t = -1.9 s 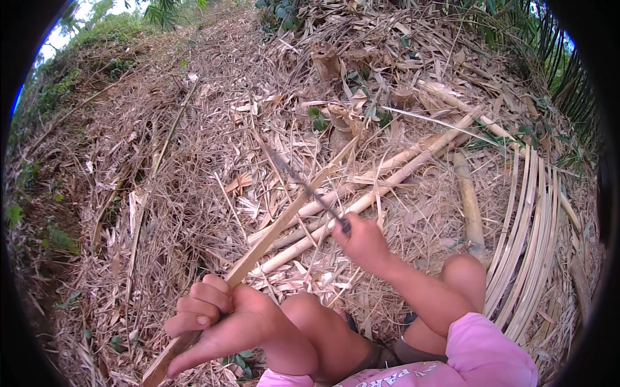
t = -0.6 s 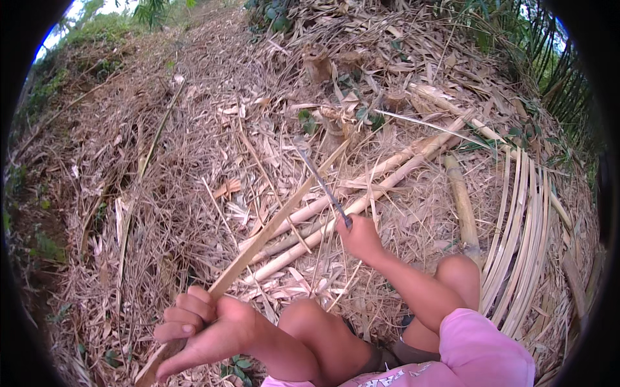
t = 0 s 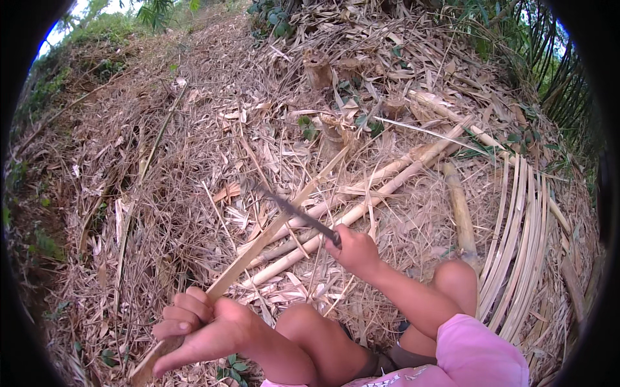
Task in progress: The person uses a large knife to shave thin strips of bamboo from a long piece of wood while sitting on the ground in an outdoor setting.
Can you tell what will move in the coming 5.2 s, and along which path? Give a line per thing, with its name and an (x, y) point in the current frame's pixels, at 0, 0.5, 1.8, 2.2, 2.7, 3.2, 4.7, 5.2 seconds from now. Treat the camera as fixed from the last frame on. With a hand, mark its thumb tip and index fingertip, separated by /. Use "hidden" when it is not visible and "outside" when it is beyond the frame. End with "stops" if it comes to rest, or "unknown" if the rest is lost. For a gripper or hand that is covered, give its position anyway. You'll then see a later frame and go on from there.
large knife with red handle: (302, 216) (333, 172) (353, 166) (365, 170) (337, 173) (379, 152) (352, 223) (344, 221)
long flat bamboo strip: (254, 250) (223, 212) (242, 212) (245, 216) (246, 219) (259, 234) (229, 247) (237, 245)
left hand: (157, 375)/(185, 329) (98, 314)/(145, 273) (118, 323)/(147, 290) (118, 327)/(148, 294) (110, 337)/(137, 306) (111, 378)/(128, 362) (119, 343)/(142, 306) (127, 349)/(152, 309)
right hand: (330, 234)/(342, 233) (341, 203)/(352, 213) (359, 186)/(368, 193) (370, 189)/(375, 192) (350, 197)/(361, 198) (390, 180)/(398, 182) (353, 251)/(358, 264) (347, 252)/(352, 264)

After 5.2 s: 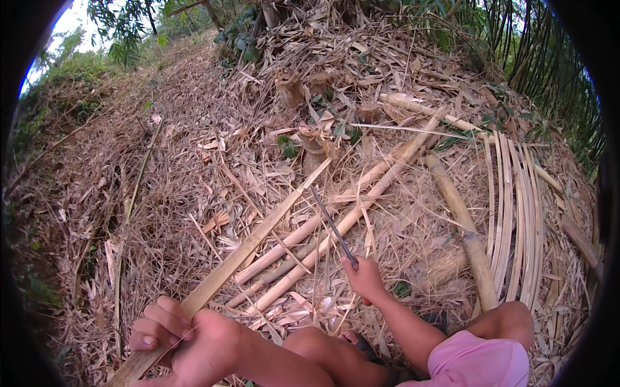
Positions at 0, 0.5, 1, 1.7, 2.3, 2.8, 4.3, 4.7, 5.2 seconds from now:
large knife with red handle: (335, 231) (274, 245) (278, 230) (304, 205) (306, 204) (303, 206) (351, 196) (349, 181) (259, 269)
long flat bamboo strip: (234, 259) (232, 250) (230, 251) (240, 243) (229, 254) (221, 260) (250, 236) (245, 237) (275, 244)
left hand: outside/(151, 340) (118, 381)/(143, 336) (125, 381)/(149, 334) (132, 380)/(126, 292) (135, 380)/(134, 302) (131, 378)/(133, 313) (124, 385)/(131, 318) (126, 385)/(132, 317) outside/(198, 349)
right hand: (345, 260)/(352, 272) (310, 284)/(317, 278) (307, 258)/(314, 251) (326, 232)/(333, 234) (323, 237)/(331, 238) (320, 233)/(328, 234) (355, 204)/(361, 209) (360, 207)/(369, 218) (334, 285)/(338, 269)

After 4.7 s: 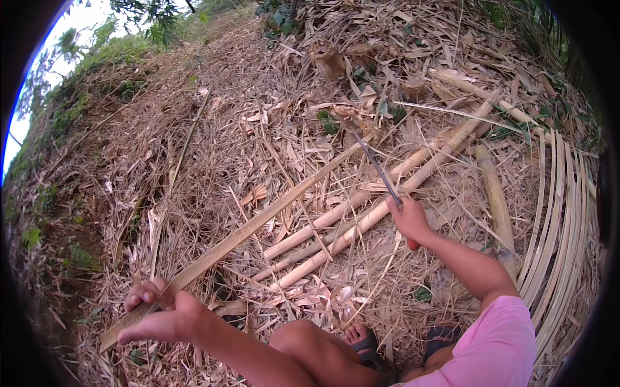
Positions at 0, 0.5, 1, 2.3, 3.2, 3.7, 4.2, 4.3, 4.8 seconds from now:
large knife with red handle: (380, 169) (246, 269) (281, 238) (294, 272) (291, 286) (291, 286) (369, 205) (350, 186) (335, 210)
long flat bamboo strip: (242, 233) (238, 260) (254, 288) (265, 264) (287, 266) (281, 267) (286, 259) (283, 263) (272, 259)
left hand: (122, 347)/(133, 298) (130, 378)/(156, 336) outside/(200, 375) outside/(159, 361) outside outside outside outside outside/(191, 381)
right hand: (389, 200)/(398, 213) (320, 296)/(328, 280) (344, 273)/(351, 259) (364, 296)/(371, 283) (365, 304)/(371, 285) (364, 281)/(370, 264) (382, 222)/(386, 220) (380, 218)/(386, 217) (377, 234)/(380, 227)

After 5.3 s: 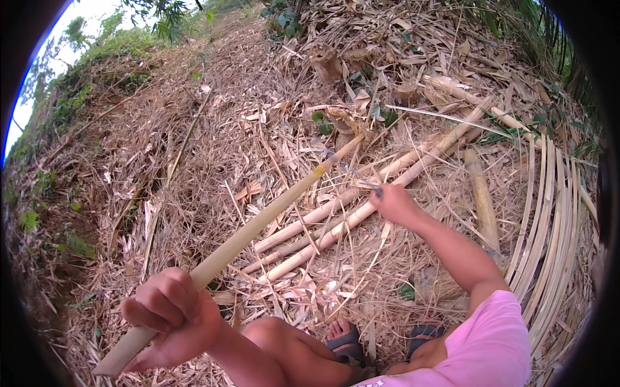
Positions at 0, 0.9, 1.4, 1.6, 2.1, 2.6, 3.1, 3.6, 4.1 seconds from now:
large knife with red handle: (356, 180) (277, 253) (279, 272) (290, 240) (315, 212) (311, 229) (316, 217) (370, 166) (365, 158)
long flat bamboo strip: (247, 233) (279, 228) (292, 234) (284, 241) (290, 251) (288, 249) (287, 251) (296, 251) (301, 238)
left hand: (117, 369)/(164, 328) (98, 340)/(171, 352) (122, 361)/(205, 365) (119, 369)/(202, 367) outside/(209, 375) (129, 377)/(201, 379) (133, 380)/(205, 378) outside/(207, 379) (140, 386)/(203, 378)
right hand: (373, 198)/(380, 199) (345, 263)/(351, 249) (352, 275)/(358, 259) (353, 261)/(359, 248) (364, 240)/(376, 240) (370, 236)/(378, 230) (373, 222)/(381, 219) (387, 198)/(394, 199) (386, 182)/(392, 183)

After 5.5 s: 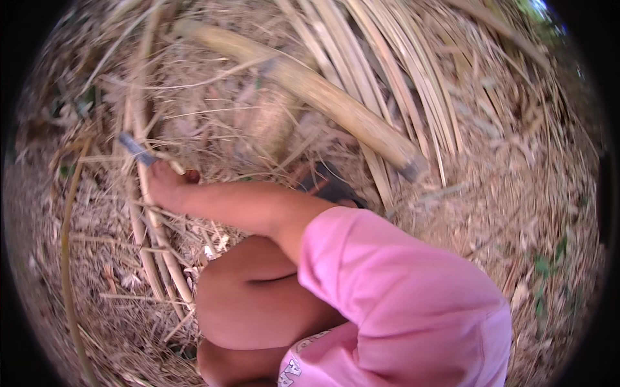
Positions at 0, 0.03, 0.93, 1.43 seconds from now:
large knife with red handle: (145, 157) (145, 167) (155, 178) (155, 178)
long flat bamboo strip: (66, 252) (70, 254) (79, 242) (81, 329)
right hand: (160, 197)/(161, 189) (161, 202)/(163, 193) (365, 197)/(382, 203) (271, 227)/(271, 215)

